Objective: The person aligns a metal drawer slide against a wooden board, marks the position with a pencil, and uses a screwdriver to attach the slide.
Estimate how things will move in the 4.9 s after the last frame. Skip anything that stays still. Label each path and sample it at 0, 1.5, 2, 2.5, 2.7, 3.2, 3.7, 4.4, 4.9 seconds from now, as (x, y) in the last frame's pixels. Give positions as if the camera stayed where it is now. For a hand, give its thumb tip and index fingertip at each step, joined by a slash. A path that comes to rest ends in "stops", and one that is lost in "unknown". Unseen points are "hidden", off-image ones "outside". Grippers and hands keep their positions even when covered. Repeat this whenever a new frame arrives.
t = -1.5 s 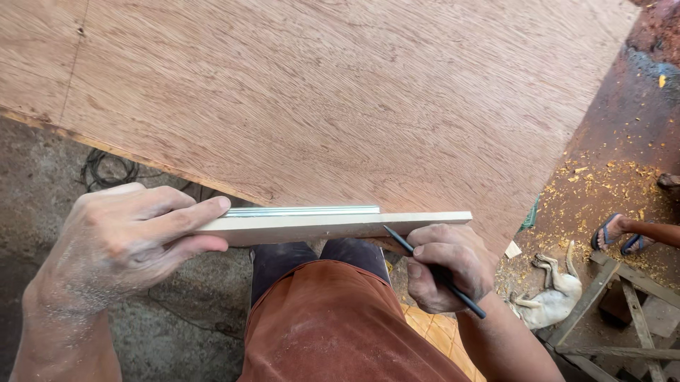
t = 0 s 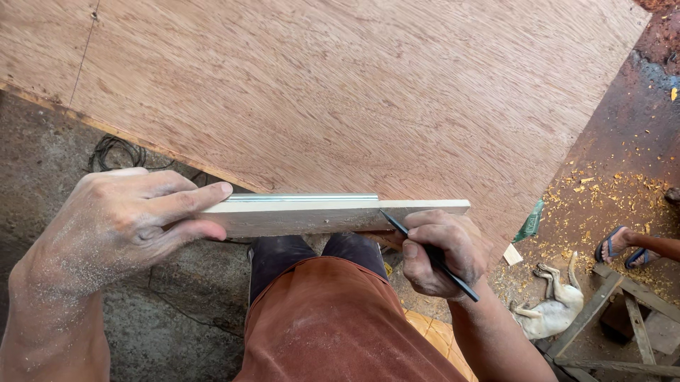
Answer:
short pale wooden board: (319, 216) hidden hidden (430, 173) (445, 194) (268, 197) (287, 187) (291, 183) (297, 188)
metal drawer slide: (276, 197) hidden hidden (344, 133) (355, 160) (199, 172) (206, 157) (193, 150) (186, 152)
black pencil: (428, 255) (452, 240) hidden hidden hidden hidden hidden hidden hidden
red-handled screwdriver: hidden (453, 225) (441, 220) (529, 252) (609, 281) (470, 318) (509, 342) (485, 278) (409, 276)
right hand: (407, 237)/(414, 233) (446, 233)/(448, 237) (429, 222)/(444, 222) (497, 244)/(515, 247) (591, 276)/(624, 274) (488, 299)/(640, 340) (529, 326)/outside (494, 279)/(626, 313) (406, 305)/(471, 291)

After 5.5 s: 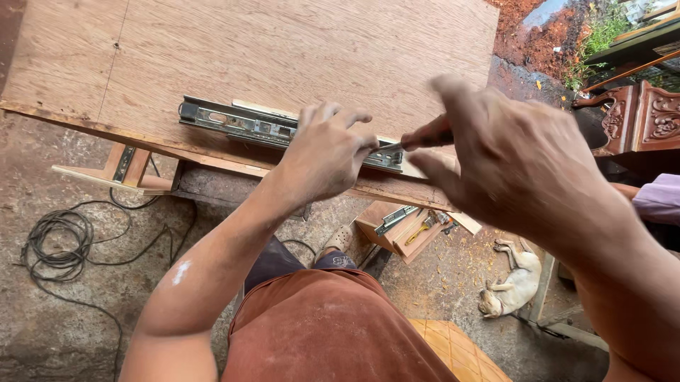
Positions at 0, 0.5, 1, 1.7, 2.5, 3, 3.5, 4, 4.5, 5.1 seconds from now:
short pale wooden board: (345, 141) (357, 141) (355, 147) (375, 152) (393, 147) (374, 142) (359, 143) (356, 141) (319, 140) (321, 141)
metal drawer slide: (290, 135) (302, 135) (308, 141) (324, 142) (344, 149) (337, 146) (328, 150) (326, 150) (310, 153) (328, 160)
red-handled screwdriver: (420, 139) (421, 143) (435, 145) (451, 148) (454, 163) (412, 170) (354, 133) (332, 129) (279, 139) (316, 136)
left hand: (366, 147)/(373, 145) (367, 150)/(374, 147) (367, 155)/(377, 150) (385, 156)/(395, 150) (238, 87)/(227, 63) (288, 168)/(283, 133) (284, 169)/(280, 146) (286, 169)/(275, 147) (287, 174)/(275, 154) (288, 173)/(277, 155)
right hand: (443, 153)/(439, 139) (433, 152)/(466, 136) (445, 160)/(431, 138) (480, 146)/(482, 138) (475, 177)/(488, 150) (407, 175)/(409, 138) (367, 144)/(376, 125) (349, 140)/(354, 122) (299, 173)/(308, 148) (338, 150)/(374, 134)

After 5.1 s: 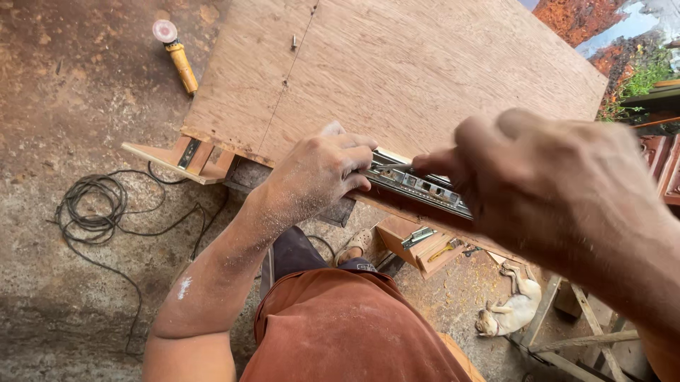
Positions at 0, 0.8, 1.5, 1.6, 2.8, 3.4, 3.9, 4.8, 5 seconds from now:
short pale wooden board: (404, 161) (411, 156) (402, 161) (392, 160) hidden hidden (429, 184) (460, 174) (461, 178)
metal drawer slide: (409, 181) (411, 175) (408, 181) (398, 181) hidden (367, 175) (419, 177) (447, 163) (454, 162)
red-handled screwdriver: (430, 164) (435, 169) (444, 164) (421, 172) hidden hidden hidden hidden (567, 234)
left hand: (368, 189)/(362, 169) (370, 185)/(368, 169) (372, 173)/(377, 164) (373, 172)/(378, 165) (362, 169)/(374, 156) (365, 170)/(367, 157) (378, 108)/(388, 77) (439, 187)/(463, 151) (447, 187)/(471, 153)
right hand: (452, 183)/(486, 172) (445, 186)/(479, 144) (447, 184)/(475, 161) (446, 187)/(479, 186) (459, 199)/(443, 158) (463, 190)/(450, 188) (490, 227)/(501, 196) (506, 225)/(506, 223) (502, 219)/(498, 212)

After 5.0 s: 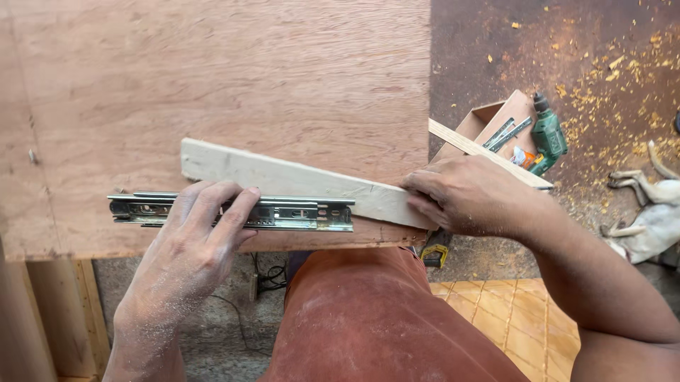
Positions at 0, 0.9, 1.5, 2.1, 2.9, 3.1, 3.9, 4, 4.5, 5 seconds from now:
short pale wooden board: (313, 188) (337, 183) (331, 192) (333, 195) (322, 213) (318, 221) (327, 172) (328, 167) (325, 166) (322, 163)
metal drawer slide: (232, 211) (280, 185) (277, 186) (279, 194) (272, 215) (272, 215) (277, 169) (278, 164) (273, 166) (270, 161)
red-handled screwdriver: (537, 188) (433, 183) hidden hidden (460, 198) (466, 208) hidden hidden hidden hidden
left hand: (251, 233)/(253, 186) (290, 210)/(294, 168) (291, 206)/(298, 175) (292, 209)/(304, 186) (297, 226)/(297, 215) (298, 227)/(297, 217) (289, 195)/(293, 161) (291, 192)/(296, 153) (286, 195)/(290, 154) (285, 189)/(290, 148)
right hand: (413, 204)/(418, 190) (430, 232)/(427, 188) (432, 239)/(426, 196) (431, 238)/(431, 196) (440, 238)/(438, 227) (442, 255)/(453, 246) (425, 215)/(420, 173) (425, 213)/(420, 168) (418, 207)/(414, 162) (412, 204)/(410, 159)

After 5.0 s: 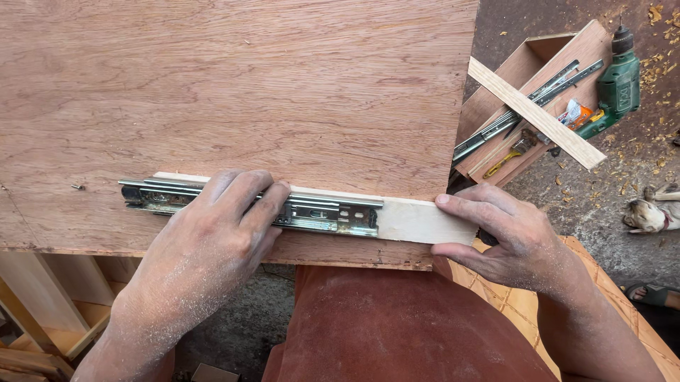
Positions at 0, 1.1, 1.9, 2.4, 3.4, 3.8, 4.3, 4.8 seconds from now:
short pale wooden board: (321, 204) (290, 199) (309, 193) (322, 186) (267, 228) (267, 228) (257, 226) (276, 194)
metal drawer slide: (252, 207) (197, 206) (223, 186) (234, 182) (151, 241) (151, 241) (146, 239) (178, 204)
red-handled screwdriver: hidden hidden (516, 226) (527, 228) outside outside outside outside
small metal screw: (78, 187) (78, 187) (78, 187) (78, 187) (176, 220) (231, 238) (275, 222) (314, 195)
left hand: (274, 237)/(279, 184) (233, 221)/(246, 199) (255, 225)/(259, 199) (254, 230)/(272, 198) (124, 229)/(120, 231) (195, 260)/(197, 254) (237, 241)/(243, 234) (290, 211)/(293, 206)
right hand: (436, 252)/(440, 196) (356, 242)/(364, 188) (387, 237)/(395, 187) (384, 234)/(389, 181) (368, 381)/outside outside outside outside

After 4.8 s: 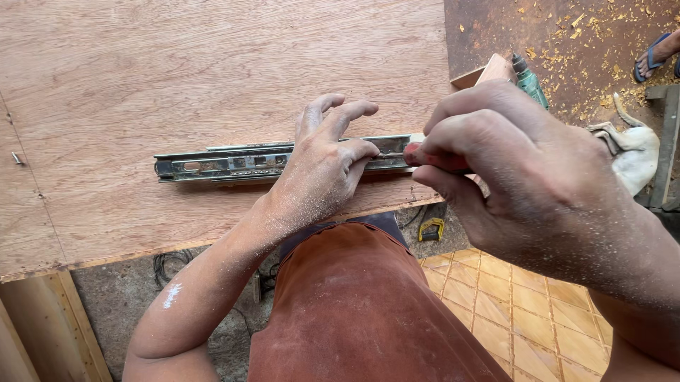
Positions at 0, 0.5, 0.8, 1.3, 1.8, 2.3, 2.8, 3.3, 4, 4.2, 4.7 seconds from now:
metal drawer slide: (285, 160) (286, 159) (282, 159) (287, 156) (287, 156) (288, 152) stops
red-handled screwdriver: (425, 156) (413, 154) (432, 155) (392, 161) (387, 160) (394, 155) (393, 153) (402, 151) (396, 151) (410, 143) (406, 145)
left hand: (368, 162)/(372, 156) (364, 157)/(372, 151) (370, 155)/(378, 137) (362, 179)/(359, 156) (364, 175)/(358, 156) (369, 174)/(362, 155) (375, 172)/(367, 154) (373, 173)/(366, 157) stops
right hand: (412, 172)/(432, 145) (406, 172)/(418, 152) (421, 186)/(421, 158) (394, 191)/(383, 137) (389, 181)/(390, 137) (404, 169)/(408, 127) (397, 187)/(400, 125) (402, 162)/(424, 129) (391, 176)/(393, 109) (411, 164)/(405, 99) (408, 167)/(404, 86)

